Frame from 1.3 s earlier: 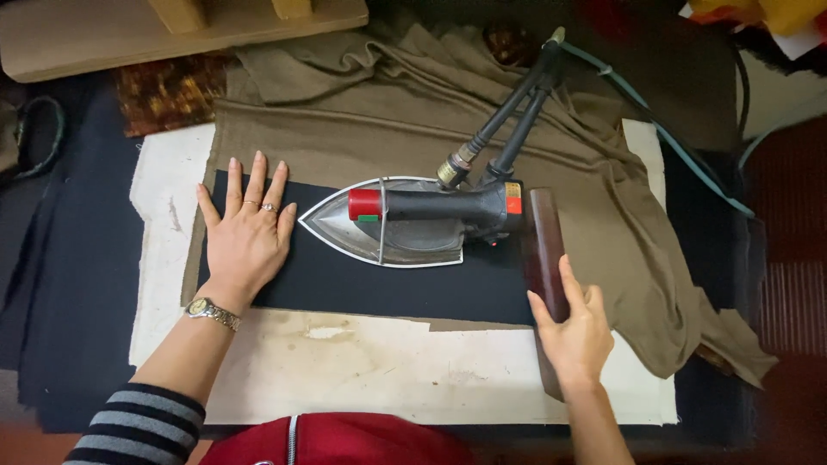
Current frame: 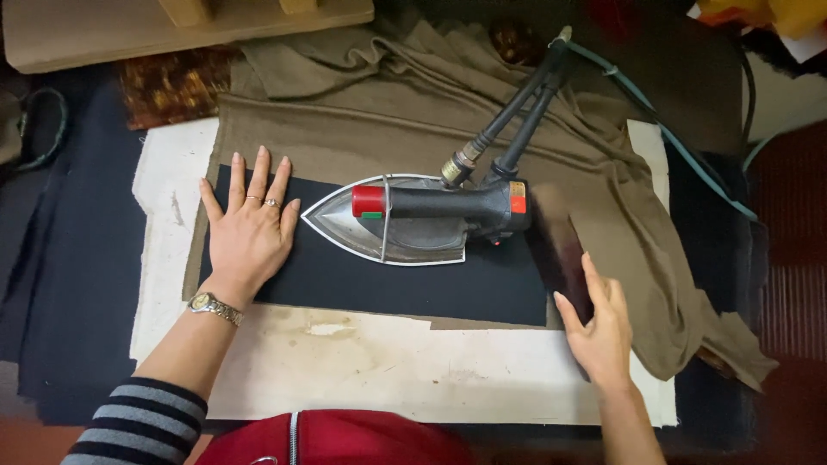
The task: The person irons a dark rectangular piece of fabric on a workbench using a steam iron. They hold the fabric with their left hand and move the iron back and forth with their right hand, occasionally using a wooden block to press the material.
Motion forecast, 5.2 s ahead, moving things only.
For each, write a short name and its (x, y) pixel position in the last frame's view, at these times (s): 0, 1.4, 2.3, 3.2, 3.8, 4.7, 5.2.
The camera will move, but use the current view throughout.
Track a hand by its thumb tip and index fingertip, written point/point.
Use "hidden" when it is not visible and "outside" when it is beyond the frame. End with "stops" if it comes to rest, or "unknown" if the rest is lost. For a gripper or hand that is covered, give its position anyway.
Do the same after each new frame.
dark brown wooden ruler: (571, 274) (576, 280) (589, 258) (605, 240) stops
right hand: (559, 299)/(583, 258) (565, 297)/(577, 255) (580, 274)/(597, 230) (600, 257)/(599, 216) (409, 227)/(407, 192) (378, 235)/(403, 211) (378, 236)/(406, 211)

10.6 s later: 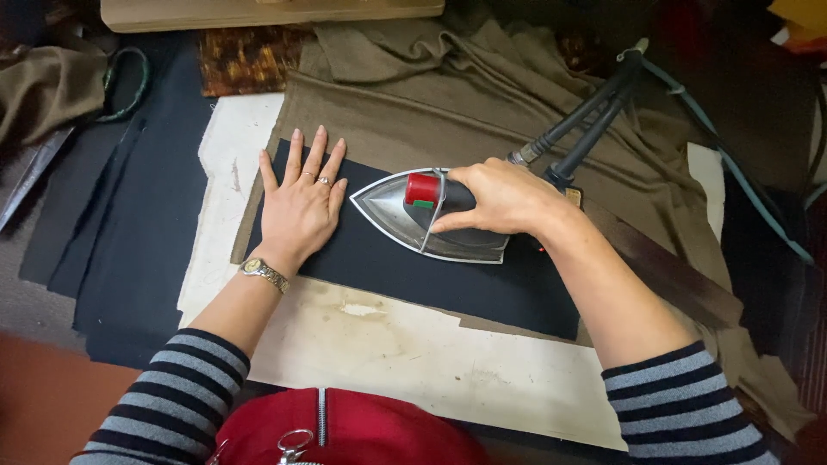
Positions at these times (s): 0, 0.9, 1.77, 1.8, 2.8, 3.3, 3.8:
iron's metal spring band: (441, 203) (440, 203) (453, 206) (453, 206) (449, 208) (460, 207) (462, 208)
right hand: (436, 232)/(457, 206) (423, 225)/(450, 181) (447, 220)/(457, 179) (446, 219)/(457, 178) (449, 225)/(449, 180) (450, 220)/(463, 183) (458, 227)/(452, 187)

